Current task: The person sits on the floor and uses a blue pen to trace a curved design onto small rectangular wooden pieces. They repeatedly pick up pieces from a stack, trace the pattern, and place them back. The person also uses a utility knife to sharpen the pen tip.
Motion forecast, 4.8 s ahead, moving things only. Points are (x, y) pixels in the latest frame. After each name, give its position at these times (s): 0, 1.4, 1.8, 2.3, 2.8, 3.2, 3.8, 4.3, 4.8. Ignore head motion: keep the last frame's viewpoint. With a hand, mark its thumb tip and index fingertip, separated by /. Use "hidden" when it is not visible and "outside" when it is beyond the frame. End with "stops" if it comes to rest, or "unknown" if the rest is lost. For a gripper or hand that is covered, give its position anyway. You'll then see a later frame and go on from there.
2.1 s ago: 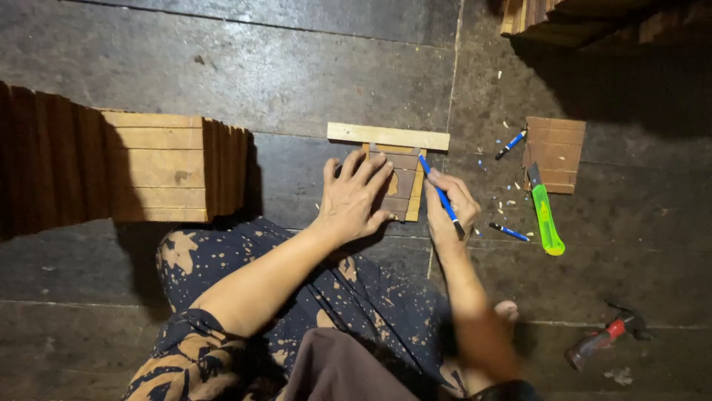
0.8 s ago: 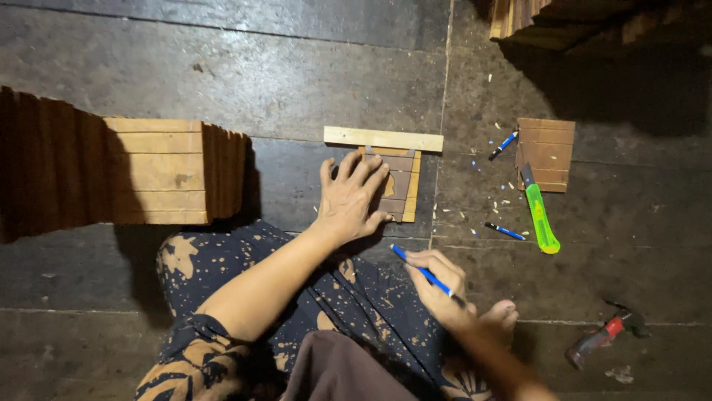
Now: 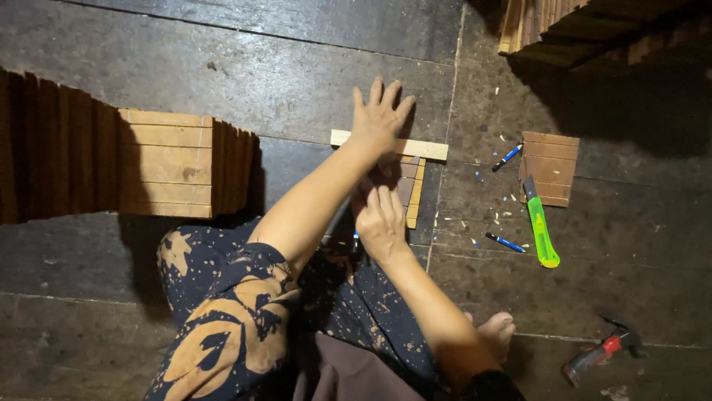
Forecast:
long blue pencil: (357, 232) hidden (375, 269) (444, 188) (416, 167) (414, 154) (431, 130) (440, 202) (405, 221)
left hand: (392, 149)/(411, 102) (390, 158)/(416, 94) (384, 174)/(404, 115) (375, 199)/(392, 180) (369, 199)/(390, 177) (373, 200)/(391, 176) (375, 200)/(390, 178) (379, 208)/(385, 175) (377, 207)/(384, 173)
right hand: (369, 199)/(367, 205) (377, 201)/(367, 199) (367, 258)/(366, 248) (419, 175)/(426, 170) (395, 157)/(397, 152) (393, 152)/(393, 147) (417, 147)/(413, 143) (423, 188)/(423, 186) (395, 200)/(392, 200)

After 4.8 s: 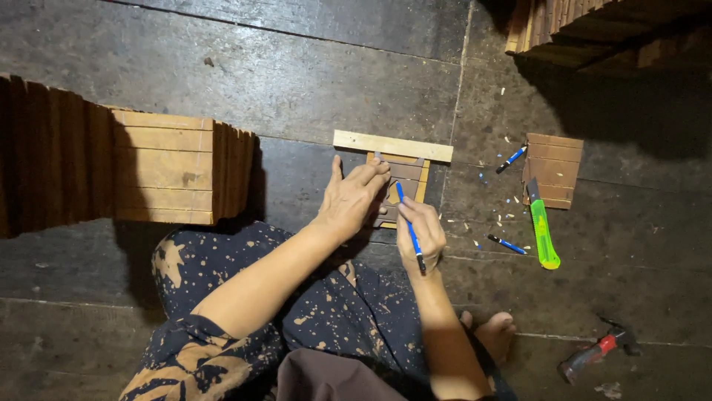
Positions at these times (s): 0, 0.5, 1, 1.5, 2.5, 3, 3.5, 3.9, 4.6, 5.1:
long blue pencil: (411, 228) (416, 225) (425, 218) (423, 223) (426, 205) (401, 231) (386, 226) (379, 218) (371, 227) (396, 161)
left hand: (381, 212)/(388, 177) (383, 213)/(389, 176) (383, 214)/(390, 177) (384, 214)/(389, 177) (382, 213)/(389, 178) (381, 213)/(389, 178) (381, 205)/(389, 177) (382, 198)/(390, 177) (379, 191)/(393, 178) (378, 207)/(387, 181)
right hand: (401, 207)/(397, 207) (399, 208)/(399, 210) (404, 202)/(405, 205) (405, 207)/(405, 210) (406, 208)/(407, 206) (395, 213)/(390, 206) (386, 208)/(389, 207) (385, 202)/(384, 208) (382, 215)/(379, 222) (396, 178)/(396, 178)

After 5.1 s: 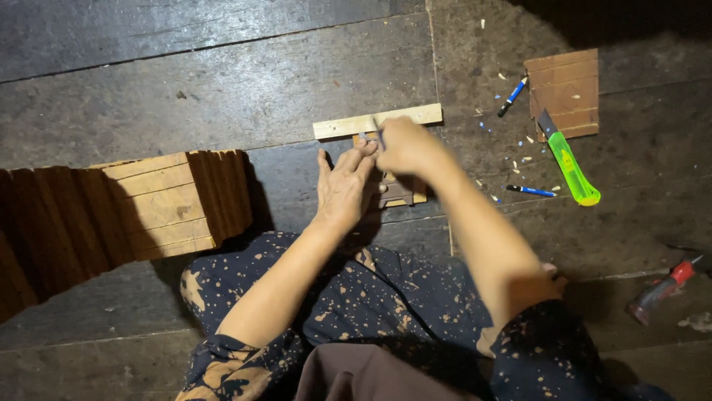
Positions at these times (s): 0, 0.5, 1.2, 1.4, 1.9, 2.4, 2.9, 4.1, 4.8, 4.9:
long blue pencil: (379, 136) (405, 140) (407, 249) (403, 245) (406, 256) (412, 244) (429, 212) (337, 198) (187, 235) (183, 238)
dark brown template with arch cutout: (389, 180) (388, 170) (389, 168) (389, 168) (389, 169) (390, 168) (395, 168) (477, 167) stops
grooved rectangular wooden piece: (392, 173) (392, 173) (392, 173) (392, 173) (392, 173) (392, 173) (390, 170) (250, 195) (150, 215) (150, 215)
left hand: (375, 187)/(376, 159) (376, 188)/(377, 159) (381, 191)/(378, 156) (381, 189)/(378, 156) (381, 191)/(378, 156) (382, 190)/(378, 156) (371, 174)/(372, 153) (369, 173)/(365, 152) (384, 186)/(379, 164) (383, 188)/(379, 166)
right hand: (383, 153)/(385, 153) (391, 160)/(390, 165) (395, 230)/(389, 230) (393, 228)/(386, 228) (396, 240)/(389, 237) (401, 229)/(397, 227) (406, 215)/(399, 179) (282, 210)/(304, 166) (184, 266)/(179, 211) (183, 269)/(179, 212)

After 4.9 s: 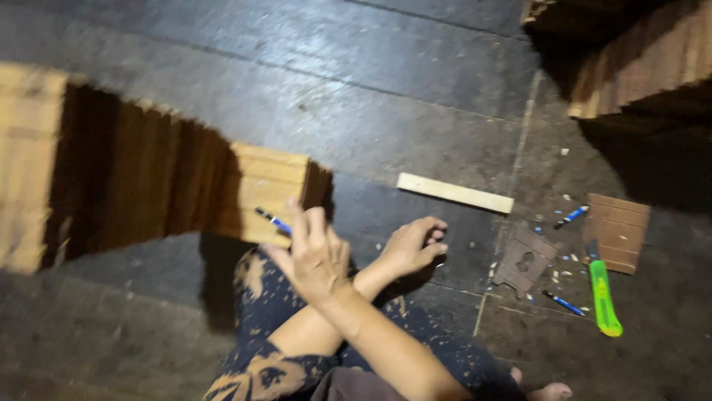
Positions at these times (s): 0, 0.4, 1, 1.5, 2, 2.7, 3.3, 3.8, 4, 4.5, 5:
long blue pencil: (280, 225) (474, 177) outside (578, 225) (470, 283) (543, 268) (528, 269) (479, 259) (472, 270) (469, 271) (539, 273)
dark brown template with arch cutout: (524, 261) (524, 261) (524, 261) (524, 261) (524, 261) (520, 260) (505, 256) (456, 241) stops
grooved rectangular wooden piece: hidden outside outside (515, 187) (454, 254) (458, 238) (459, 239) (460, 239) (460, 238) (460, 237) (465, 239)
left hand: (443, 248)/(444, 228) (429, 237)/(431, 220) (440, 220)/(442, 209) (440, 211)/(444, 216) (430, 242)/(422, 233) (437, 265)/(445, 237) (437, 234)/(433, 220) (436, 241)/(434, 224) (434, 245)/(434, 222) (432, 245)/(434, 219) (448, 269)/(458, 230)
right hand: (266, 252)/(289, 203) (517, 103)/(569, 88) outside (494, 235)/(576, 204) (430, 291)/(475, 272) (493, 271)/(547, 263) (482, 279)/(539, 256) (448, 266)/(483, 252) (450, 276)/(476, 256) (455, 269)/(474, 253) (570, 268)/(534, 257)

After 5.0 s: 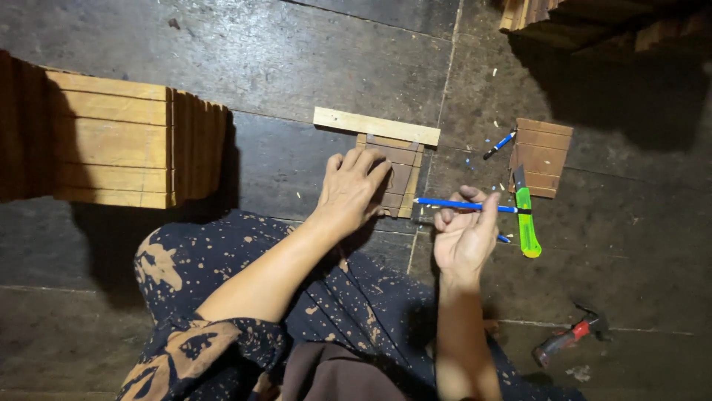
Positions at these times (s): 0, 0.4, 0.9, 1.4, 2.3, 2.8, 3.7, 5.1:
long blue pencil: (469, 206) (462, 203) (441, 186) (432, 256) (424, 262) (382, 250) (346, 217) (343, 233)
left hand: (378, 212)/(387, 167) (380, 215)/(387, 161) (384, 211)/(389, 159) (384, 212)/(389, 159) (384, 213)/(388, 161) (387, 157)/(383, 157) (403, 127)/(411, 87) (384, 123)/(409, 88)
right hand: (500, 197)/(465, 189) (470, 193)/(459, 194) (427, 168)/(431, 165) (415, 244)/(412, 242) (405, 248)/(403, 246) (372, 232)/(369, 224) (372, 181)/(371, 154) (355, 205)/(355, 200)

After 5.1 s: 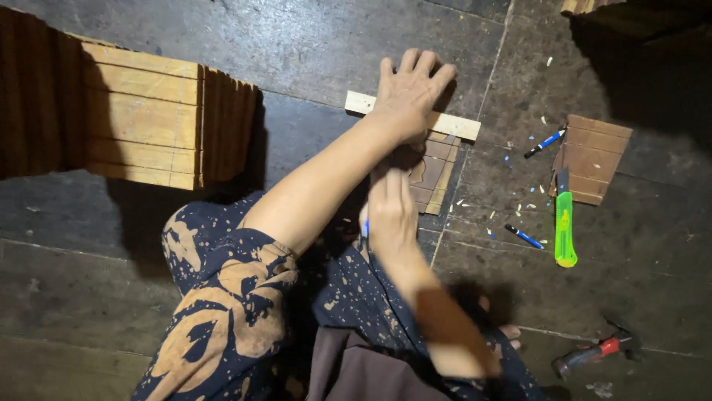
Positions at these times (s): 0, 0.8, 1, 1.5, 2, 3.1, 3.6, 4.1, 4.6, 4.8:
long blue pencil: (366, 227) (468, 172) (450, 159) (453, 144) (468, 114) (460, 157) (448, 258) (414, 267) (396, 284) (407, 272)
left hand: (418, 114)/(449, 77) (388, 181)/(405, 162) (385, 182)/(405, 160) (387, 183)/(407, 158) (390, 182)/(409, 161) (384, 196)/(409, 170) (382, 187)/(409, 170) (388, 201)/(407, 165) stops
right hand: (380, 199)/(382, 194) (442, 151)/(450, 144) (424, 144)/(431, 136) (425, 133)/(428, 128) (433, 128)/(437, 123) (447, 146)/(446, 141) (430, 243)/(439, 236) (407, 242)/(404, 241) (384, 254)/(377, 253) (402, 247)/(394, 241)

